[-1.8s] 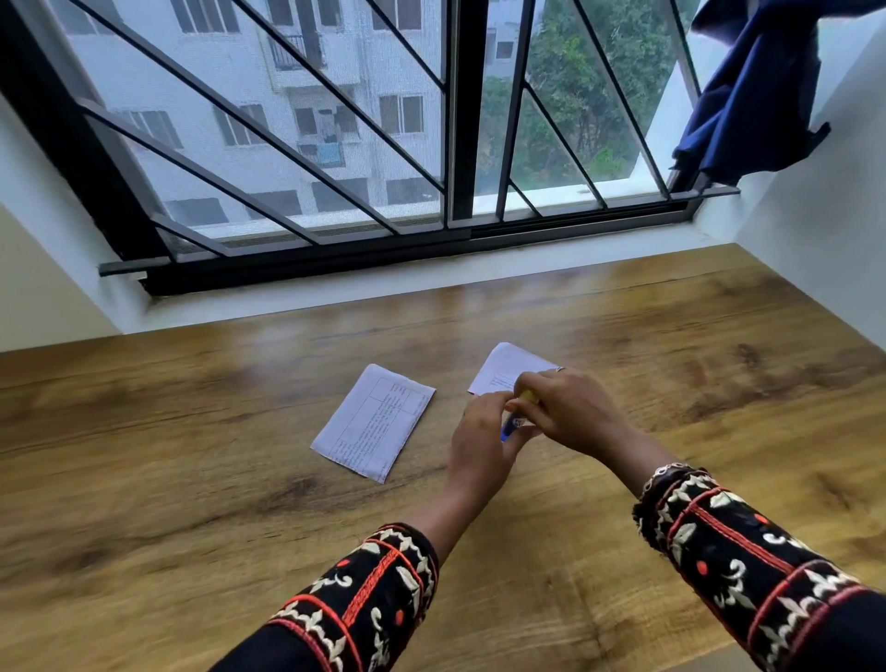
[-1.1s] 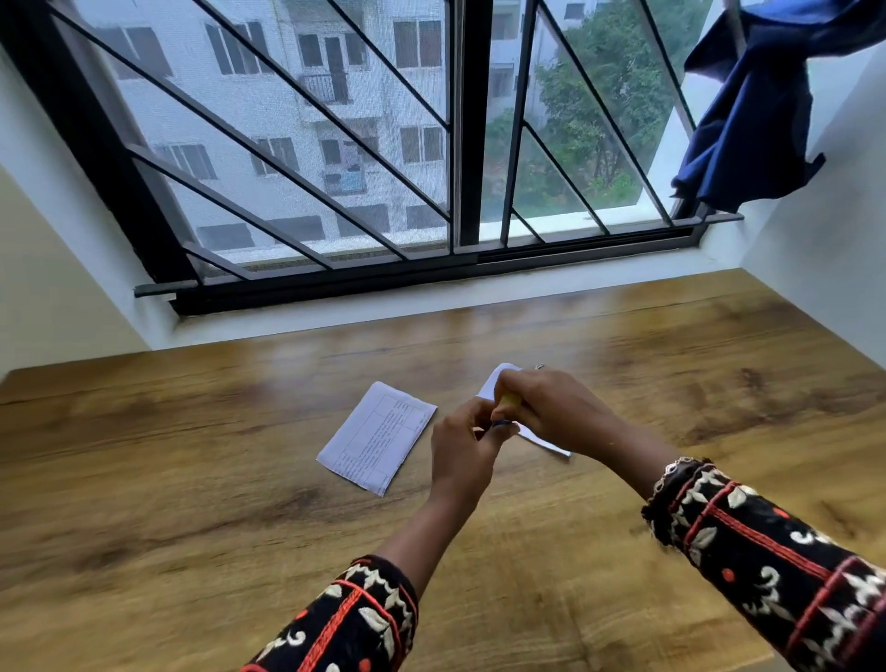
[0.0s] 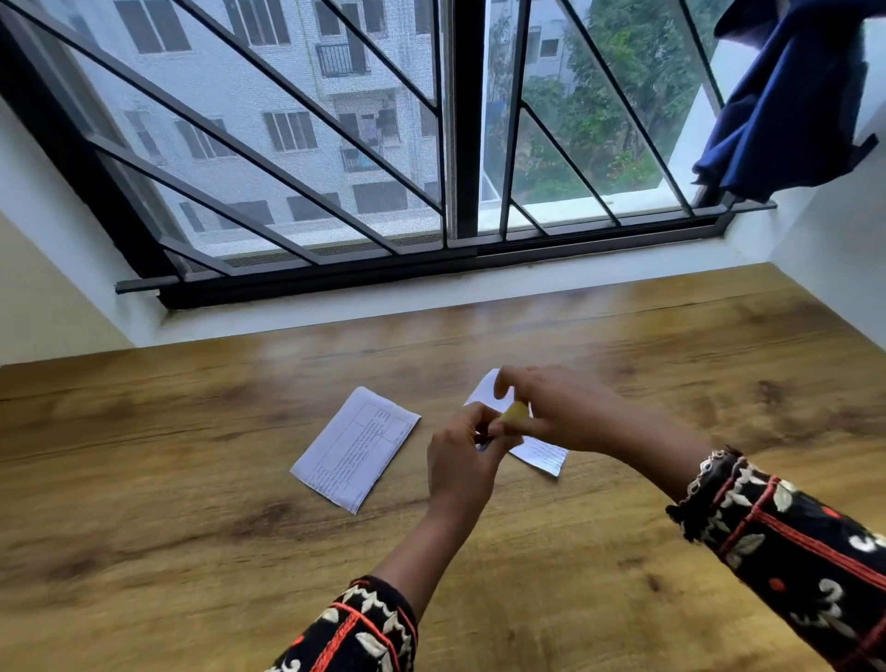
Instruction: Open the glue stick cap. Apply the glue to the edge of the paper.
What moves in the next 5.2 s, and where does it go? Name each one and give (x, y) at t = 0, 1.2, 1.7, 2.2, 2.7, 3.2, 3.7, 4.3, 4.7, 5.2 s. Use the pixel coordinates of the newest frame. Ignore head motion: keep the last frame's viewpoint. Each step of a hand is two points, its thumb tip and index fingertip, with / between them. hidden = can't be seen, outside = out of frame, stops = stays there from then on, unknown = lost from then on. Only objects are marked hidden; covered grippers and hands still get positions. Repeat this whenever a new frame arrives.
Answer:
blue glue stick: (483, 435) (491, 420) (491, 421) (494, 408) (496, 422) (484, 424) (486, 434) (479, 433) (470, 428) (469, 436)
yellow glue stick cap: (514, 414) (623, 452) stops
left hand: (519, 433)/(506, 433) (507, 429)/(500, 417) (509, 430)/(500, 417) (507, 413)/(499, 407) (508, 414)/(494, 408) (497, 415)/(486, 409) (497, 427)/(482, 422) (490, 428)/(481, 420) (481, 421)/(471, 414) (475, 427)/(468, 419)
right hand: (494, 418)/(500, 398) (620, 467)/(620, 445) (621, 474)/(616, 432) (512, 455)/(507, 423) (509, 425)/(491, 414) (491, 435)/(472, 421) (491, 430)/(466, 453) (492, 427)/(462, 447) (488, 443)/(460, 441) (481, 432)/(455, 451)

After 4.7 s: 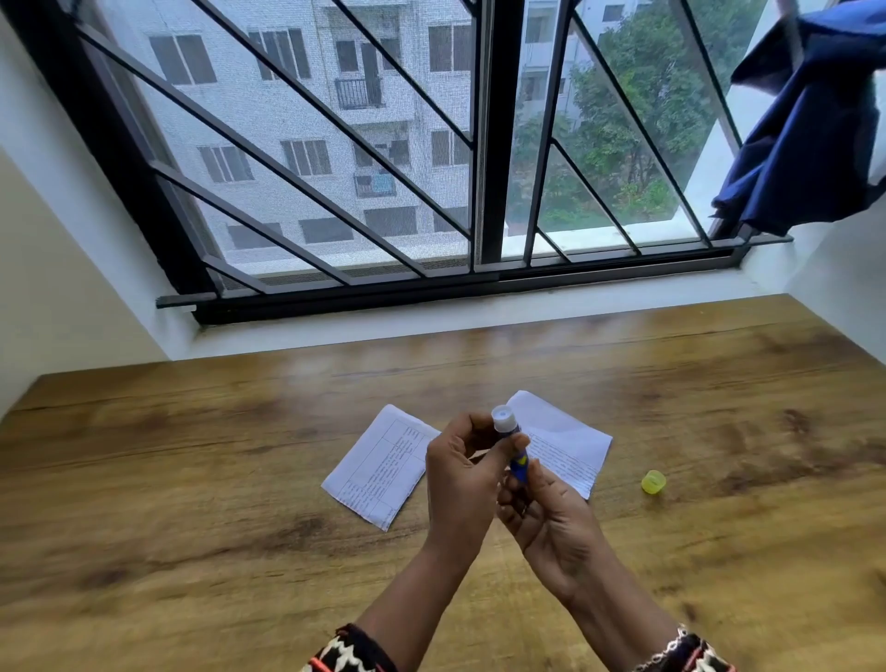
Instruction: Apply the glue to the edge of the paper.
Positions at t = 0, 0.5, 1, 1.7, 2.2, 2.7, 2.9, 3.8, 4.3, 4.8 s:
blue glue stick: (512, 445) (511, 453) (510, 455) (485, 452) (499, 428) (511, 450) (514, 450) (376, 509) (364, 530) (376, 504)
white printed paper: (383, 466) (383, 466) (383, 466) (383, 466) (382, 462) (415, 494) (429, 516) (433, 535) stops
left hand: (523, 439)/(516, 431) (518, 444)/(512, 436) (518, 449)/(513, 441) (495, 447)/(492, 427) (455, 467)/(415, 426) (487, 529)/(459, 475) (494, 549)/(481, 524) (453, 546)/(444, 498) unknown
right hand: (528, 461)/(501, 458) (522, 450)/(495, 468) (522, 448)/(497, 466) (485, 466)/(463, 457) (504, 451)/(484, 445) (519, 471)/(498, 465) (521, 471)/(502, 460) (379, 512)/(364, 506) (368, 532)/(351, 526) (379, 508)/(363, 503)

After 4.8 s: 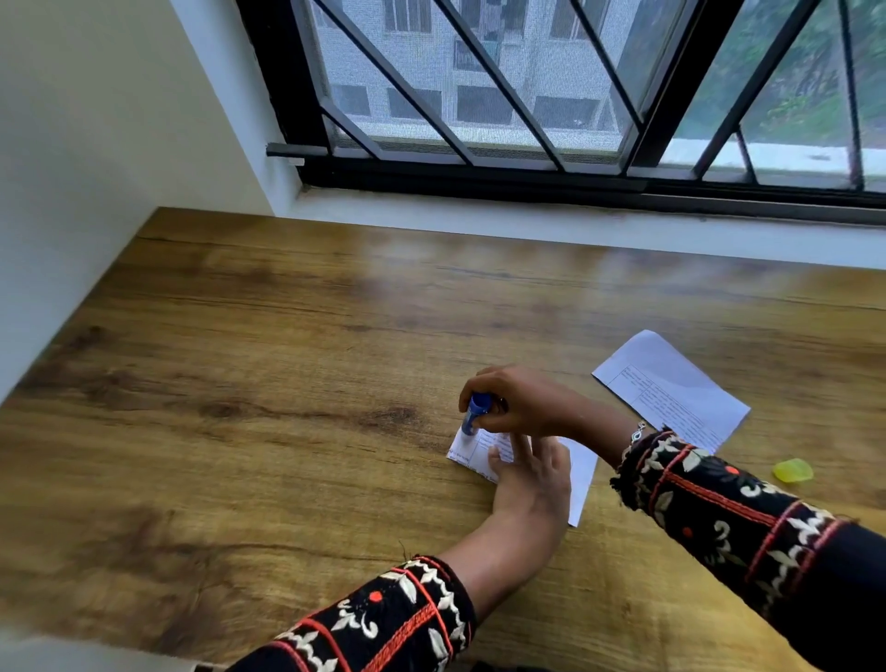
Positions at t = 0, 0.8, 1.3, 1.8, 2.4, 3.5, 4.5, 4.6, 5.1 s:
blue glue stick: (476, 413) (501, 368) (516, 376) (565, 402) (616, 419) (592, 489) (655, 473) (655, 469) (633, 416)
white printed paper: (523, 456) (526, 452) (525, 450) (527, 449) stops
left hand: (541, 478)/(541, 451) (543, 478)/(541, 430) (552, 475)/(540, 431) (557, 476)/(539, 438) (554, 472)/(541, 438) (558, 472)/(542, 433) (521, 448)/(515, 422) (532, 449)/(513, 424) (518, 439)/(531, 421)
right hand: (480, 418)/(462, 408) (501, 375)/(491, 366) (519, 383)/(510, 374) (568, 409)/(556, 398) (613, 428)/(604, 415) (593, 498)/(577, 483) (672, 472)/(657, 464) (671, 471)/(657, 463) (622, 417)/(625, 409)

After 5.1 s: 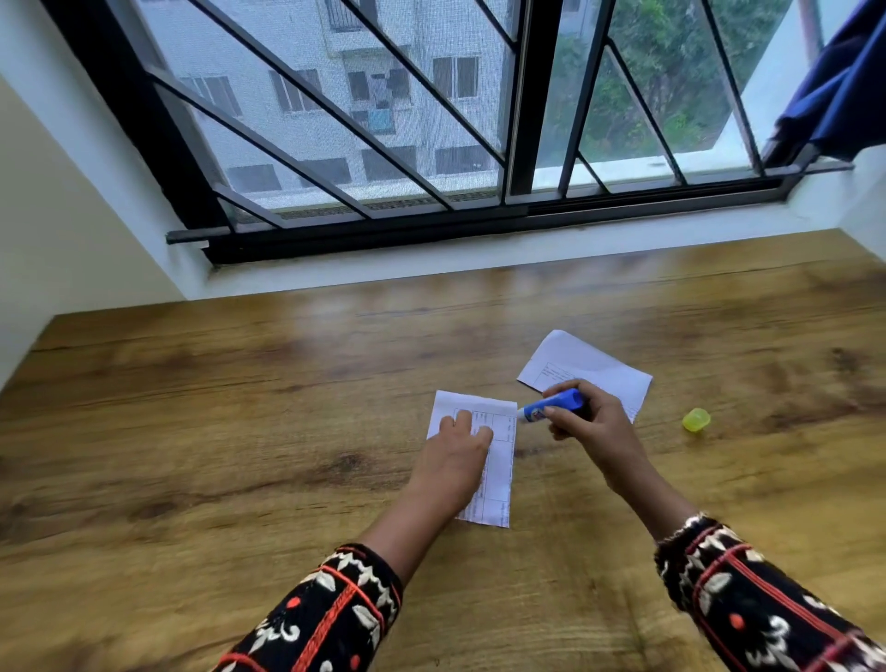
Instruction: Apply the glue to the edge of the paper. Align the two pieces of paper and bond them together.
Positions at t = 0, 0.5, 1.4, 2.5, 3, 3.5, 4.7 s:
blue glue stick: (552, 406) (522, 387) (512, 434) (547, 512) (645, 493) (686, 470) (683, 467)
right hand: (544, 410)/(544, 401) (516, 395)/(519, 386) (505, 440)/(512, 431) (555, 518)/(551, 504) (629, 510)/(632, 490) (658, 488)/(675, 470) (658, 404)/(656, 390)

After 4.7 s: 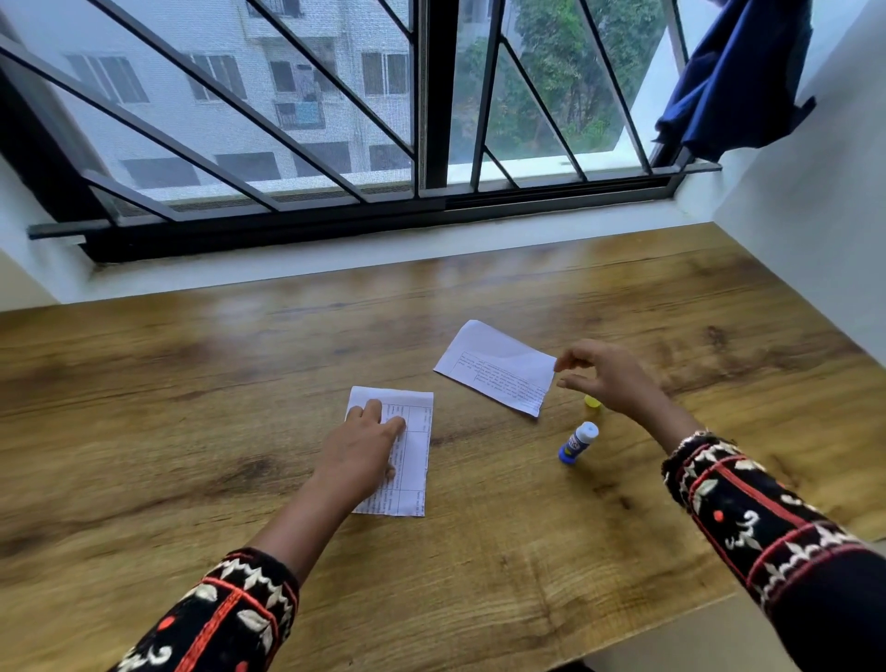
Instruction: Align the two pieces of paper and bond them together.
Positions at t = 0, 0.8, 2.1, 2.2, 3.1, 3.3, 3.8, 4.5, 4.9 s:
white printed paper: (389, 452) (389, 451) (338, 490) (338, 490) (374, 452) (374, 455) (355, 401) (394, 320) (398, 320)
white printed paper with blank back: (497, 367) (498, 361) (406, 442) (409, 441) (432, 464) (432, 464) (418, 445) (403, 405) (405, 405)
left hand: (388, 463)/(397, 420) (389, 461)/(396, 417) (376, 415)/(370, 412) (361, 404)/(358, 410) (348, 411)/(332, 399) (354, 408)/(336, 397) (360, 375)/(364, 371) (365, 360)/(370, 348) (370, 364)/(374, 349)
right hand: (561, 384)/(558, 372) (490, 373)/(478, 375) (446, 425)/(440, 419) (452, 426)/(445, 420) (474, 446)/(467, 438) (472, 445)/(466, 439) (455, 433)/(451, 421) (443, 388)/(446, 356) (443, 389)/(446, 359)

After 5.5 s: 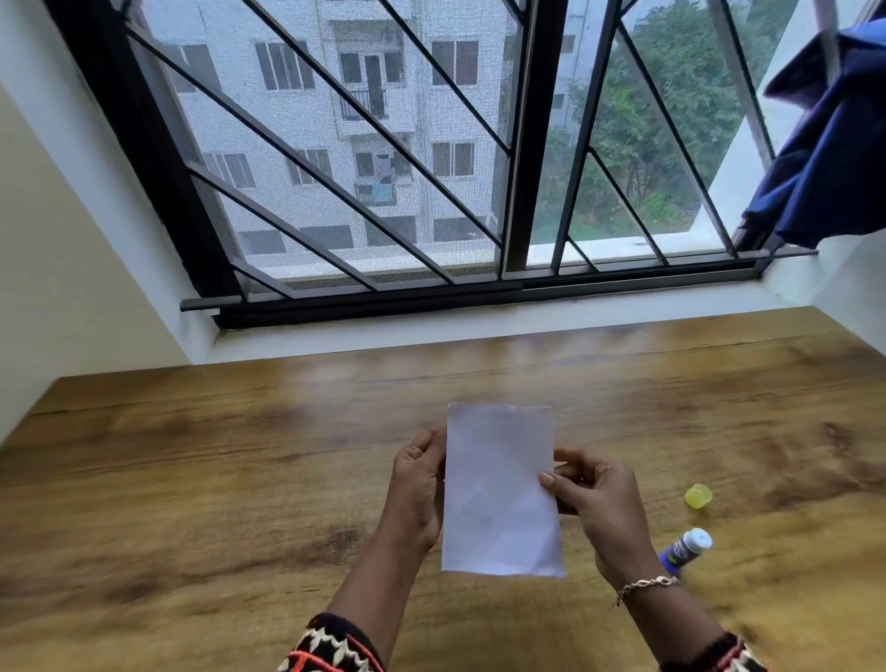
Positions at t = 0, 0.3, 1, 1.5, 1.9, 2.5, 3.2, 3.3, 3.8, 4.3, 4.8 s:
white printed paper with blank back: (501, 490) (501, 489) (498, 491) (485, 450) (468, 418) (431, 386) (436, 407) (439, 410) (448, 401) (441, 381) (436, 402)
left hand: (453, 427)/(471, 430) (457, 420)/(468, 419) (457, 413)/(458, 416) (468, 400)/(473, 401) (452, 359)/(460, 361) (381, 317)/(388, 322) (469, 343)/(470, 334) (463, 339)/(469, 337) (455, 314)/(459, 322) (416, 299)/(421, 307) (363, 329)/(364, 331)
right hand: (539, 476)/(543, 450) (539, 475)/(543, 451) (535, 481)/(539, 456) (495, 402)/(492, 381) (456, 362)/(461, 354) (482, 341)/(489, 337) (473, 347)/(477, 346) (473, 346)/(477, 346) (477, 362)/(491, 365) (504, 395)/(505, 397) (510, 385)/(513, 393)

